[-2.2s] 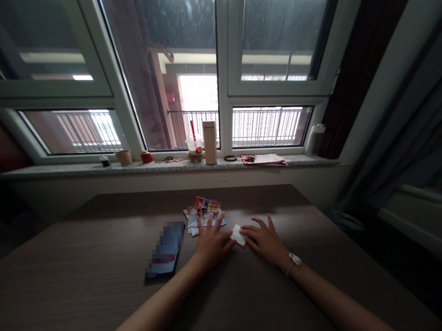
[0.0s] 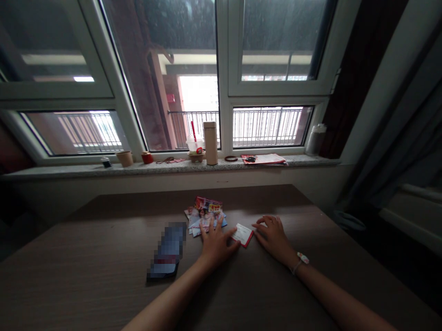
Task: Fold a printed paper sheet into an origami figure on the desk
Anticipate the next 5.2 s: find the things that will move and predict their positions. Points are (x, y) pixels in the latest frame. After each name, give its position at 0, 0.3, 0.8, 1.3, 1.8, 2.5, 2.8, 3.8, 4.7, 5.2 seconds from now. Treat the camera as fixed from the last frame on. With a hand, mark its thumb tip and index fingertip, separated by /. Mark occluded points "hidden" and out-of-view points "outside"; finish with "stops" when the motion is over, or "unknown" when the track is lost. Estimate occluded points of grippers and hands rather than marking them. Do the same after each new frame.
left hand: (238, 242)/(236, 229) (238, 242)/(238, 230) (240, 245)/(239, 235) (242, 248)/(241, 236) (243, 249)/(240, 235) (242, 250)/(239, 234) (241, 251)/(238, 235) (243, 247)/(240, 233) stops
right hand: (256, 231)/(251, 226) (257, 234)/(250, 232) (258, 235)/(250, 234) (252, 232)/(248, 228) (250, 232)/(249, 232) (246, 230)/(247, 232) (246, 230)/(247, 232) stops

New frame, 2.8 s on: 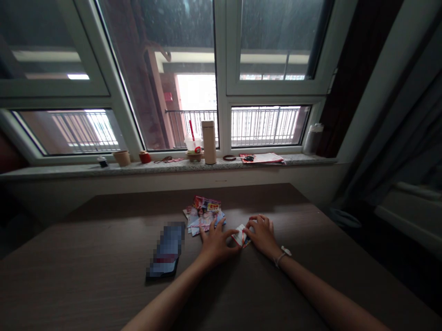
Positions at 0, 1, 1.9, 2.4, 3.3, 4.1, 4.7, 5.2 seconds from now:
left hand: (240, 249)/(237, 233) (241, 245)/(238, 232) (242, 241)/(237, 229) stops
right hand: (244, 228)/(245, 231) (244, 226)/(245, 228) (244, 225)/(245, 227) (245, 225)/(246, 227) (245, 224)/(247, 226) (251, 223)/(249, 225) (249, 227)/(247, 227) (251, 222)/(249, 223)

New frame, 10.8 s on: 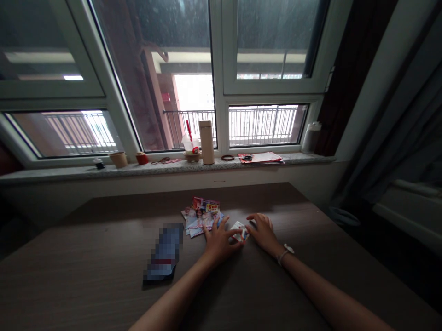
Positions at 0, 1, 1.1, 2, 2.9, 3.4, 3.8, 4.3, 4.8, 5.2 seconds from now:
right hand: (247, 226)/(246, 221) (246, 235)/(243, 235) (247, 233)/(243, 232) (246, 236)/(244, 236) (247, 228)/(243, 225) (245, 229)/(244, 229) (243, 237)/(244, 230) (243, 243)/(244, 229) (244, 238)/(244, 228) (245, 227)/(246, 225)

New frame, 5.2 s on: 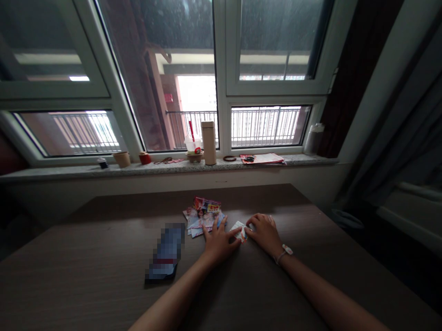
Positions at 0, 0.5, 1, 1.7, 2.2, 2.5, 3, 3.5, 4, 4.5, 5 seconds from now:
left hand: (240, 240)/(240, 228) (240, 240)/(240, 228) (240, 240)/(241, 228) (240, 240)/(237, 224) (239, 241)/(234, 227) (234, 240)/(235, 230) (234, 237)/(235, 233) (235, 237)/(233, 237) (235, 236)/(235, 230) (236, 240)/(235, 236) (235, 239)/(235, 237)
right hand: (246, 228)/(248, 226) (245, 239)/(244, 239) (247, 229)/(246, 229) (248, 229)/(245, 226) (245, 234)/(241, 232) (245, 234)/(240, 231) (246, 234)/(240, 231) (245, 234)/(241, 236) (243, 239)/(242, 240) (248, 229)/(247, 230) (244, 234)/(247, 234)

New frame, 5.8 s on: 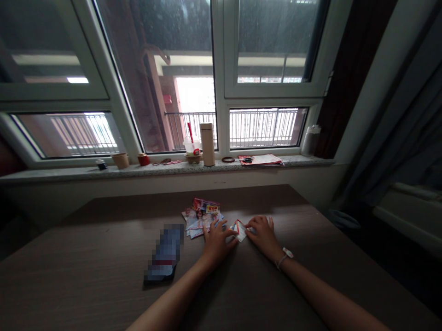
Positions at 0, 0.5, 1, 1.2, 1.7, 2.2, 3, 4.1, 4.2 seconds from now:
right hand: (247, 229)/(245, 229) (243, 233)/(240, 234) stops

